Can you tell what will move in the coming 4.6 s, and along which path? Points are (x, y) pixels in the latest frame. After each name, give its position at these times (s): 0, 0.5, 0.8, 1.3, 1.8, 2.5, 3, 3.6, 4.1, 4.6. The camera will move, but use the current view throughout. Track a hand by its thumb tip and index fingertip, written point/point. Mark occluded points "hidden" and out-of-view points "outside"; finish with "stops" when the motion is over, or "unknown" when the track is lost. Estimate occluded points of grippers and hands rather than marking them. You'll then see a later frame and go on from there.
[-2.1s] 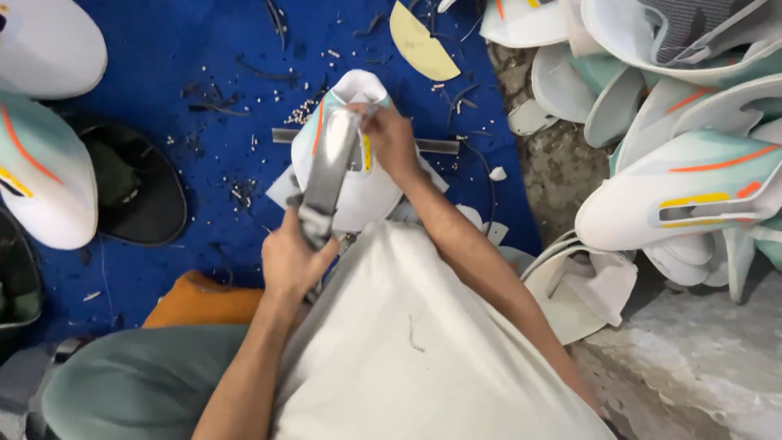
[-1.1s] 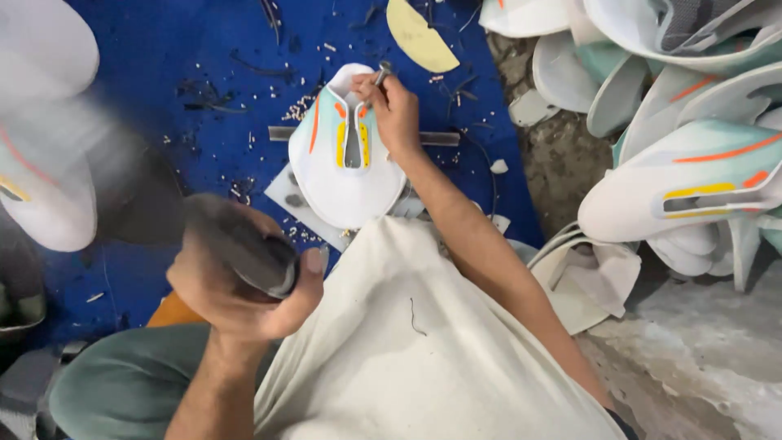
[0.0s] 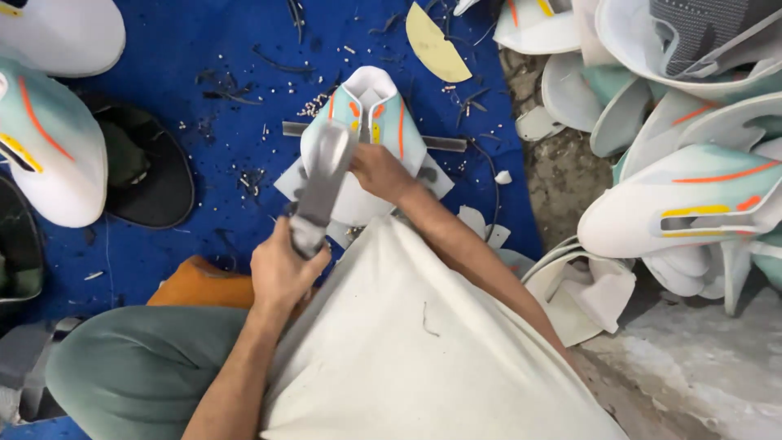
flat metal striking bar with wrapped handle: (318, 202) (311, 206) (257, 187) (269, 164) (281, 163) (252, 155) (290, 203) (277, 298) stops
small metal hole punch: hidden (347, 145) (358, 106) (361, 98) (370, 79) (361, 84) (405, 87) (524, 132) outside (427, 183)
white and mint shoe upper with orange stripes: (364, 147) (364, 147) (364, 147) (364, 147) (364, 147) (364, 147) (364, 147) (359, 131) hidden hidden
left hand: (323, 248)/(296, 239) (321, 239)/(296, 236) (315, 252)/(273, 226) (321, 233)/(284, 215) (317, 218)/(287, 205) (313, 226)/(272, 200) (313, 251)/(279, 244) (323, 142)/(292, 124) (223, 168)/(227, 168) (274, 148)/(276, 143)
right hand: (345, 156)/(338, 151) (344, 142)/(341, 140) (351, 99)/(346, 105) (352, 92)/(348, 99) (361, 76)/(354, 81) (354, 77)/(350, 83) (412, 82)/(399, 82) (510, 137)/(506, 125) outside (388, 194)/(398, 160)

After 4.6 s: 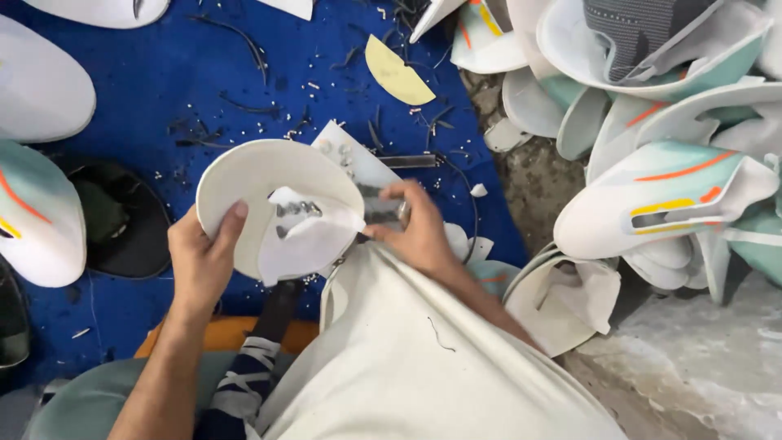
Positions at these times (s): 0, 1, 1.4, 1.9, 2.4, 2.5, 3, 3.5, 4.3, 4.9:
flat metal striking bar with wrapped handle: (263, 342) (263, 342) (263, 342) (263, 342) (267, 345) (267, 347) (267, 330) (331, 265) (332, 242) (314, 248)
small metal hole punch: (401, 214) (400, 197) (443, 207) (452, 184) (363, 176) (362, 174) (358, 184) hidden hidden (357, 174)
white and mint shoe upper with orange stripes: (281, 208) (336, 182) (355, 189) stops
left hand: (247, 200)/(249, 194) (309, 240)/(303, 214) (306, 207)/(291, 177) (304, 202)/(275, 158) (280, 375)/(249, 326) (276, 387)/(257, 338) (281, 364)/(249, 325) (339, 307)/(306, 283) (335, 287)/(308, 272) (331, 269)/(302, 255)
right hand: (364, 229)/(370, 196) (407, 201)/(392, 178) (443, 213)/(434, 194) (444, 184)/(440, 168) (357, 177)/(353, 173) (355, 179)/(350, 176) (356, 187)/(345, 177) (353, 203)/(345, 192) (359, 185)/(357, 176) (359, 170)/(354, 162)

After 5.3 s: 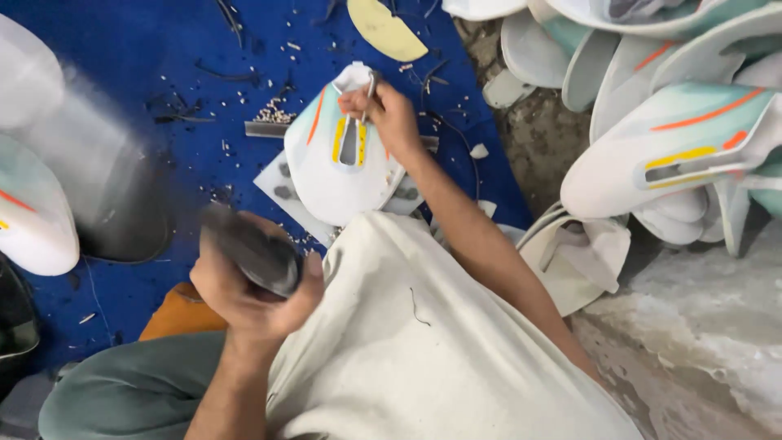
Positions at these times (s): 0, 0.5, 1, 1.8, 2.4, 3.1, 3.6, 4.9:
flat metal striking bar with wrapped handle: (183, 214) (278, 170) (336, 171) (311, 185) (213, 249) (234, 215) (306, 207) (278, 179)
small metal hole punch: (368, 95) (379, 90) (378, 97) (375, 109) (336, 130) (347, 116) (346, 122) (360, 78)
left hand: (318, 247)/(275, 228) (318, 229)/(287, 220) (342, 222)/(313, 206) (347, 218)/(317, 199) (295, 300)/(252, 283) (302, 272)/(260, 256) (322, 249)/(290, 240) (314, 235)/(284, 219)
right hand: (360, 95)/(358, 101) (383, 77)/(375, 83) (363, 112)/(358, 102) (371, 104)/(366, 98) (323, 139)/(324, 139) (341, 108)/(337, 117) (336, 128)/(334, 126) (353, 74)/(347, 83)

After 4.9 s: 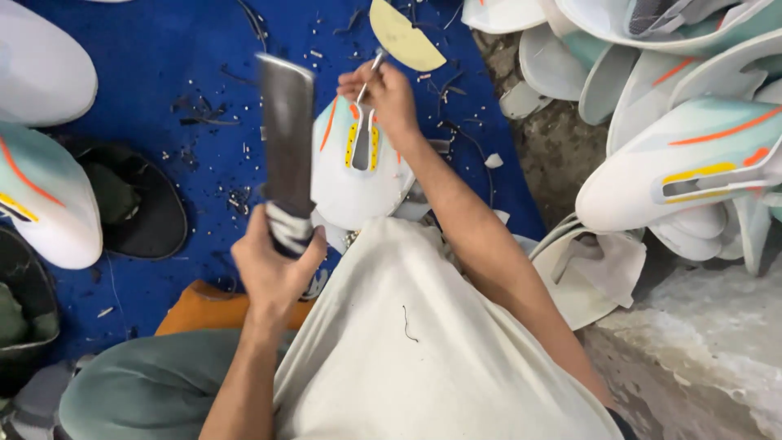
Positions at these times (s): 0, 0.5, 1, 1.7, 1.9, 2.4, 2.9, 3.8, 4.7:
flat metal striking bar with wrapped handle: (287, 171) (308, 184) (196, 188) (282, 287) (294, 286) (290, 319) stops
small metal hole punch: (369, 76) (357, 97) (359, 75) (448, 102) (442, 140) (480, 151) (761, 92) (377, 238) (391, 53)
white and mint shoe upper with orange stripes: (359, 153) (359, 153) (359, 153) (359, 153) (359, 153) (378, 54) hidden hidden hidden
white and mint shoe upper with orange stripes: (727, 83) (727, 83) (727, 83) (727, 83) (727, 83) (727, 83) outside (351, 180) (345, 53)
left hand: (321, 228)/(292, 213) (325, 222)/(300, 211) (300, 262)/(259, 239) (298, 318)/(263, 303) (307, 306)/(274, 296) (310, 79)/(292, 61) (230, 197)/(244, 195) (308, 204)/(302, 180) (291, 96)/(310, 67)
right hand: (363, 72)/(356, 81) (347, 97)/(344, 97) (348, 69)/(347, 78) (457, 102)/(441, 104) (458, 129)/(447, 133) (488, 142)/(478, 134) (721, 73)/outside (370, 243)/(357, 235) (389, 76)/(369, 39)

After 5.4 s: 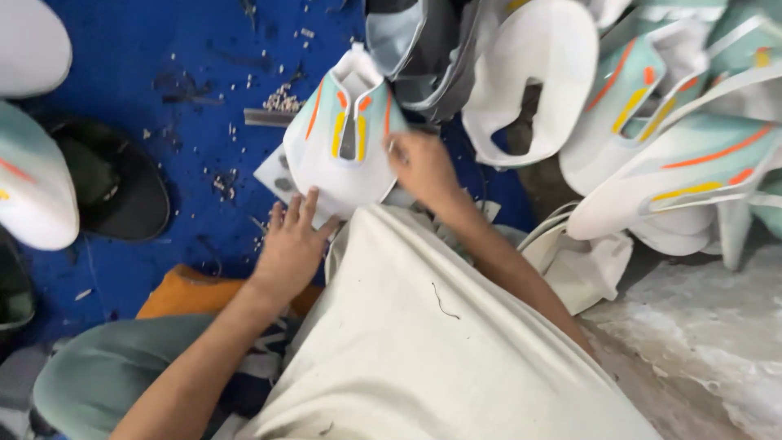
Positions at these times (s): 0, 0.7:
flat metal striking bar with wrapped handle: (271, 336) (276, 285)
small metal hole punch: (395, 149) (359, 130)
left hand: (318, 245)/(328, 213) (296, 327)/(255, 270)
right hand: (390, 159)/(381, 140) (349, 140)/(352, 134)

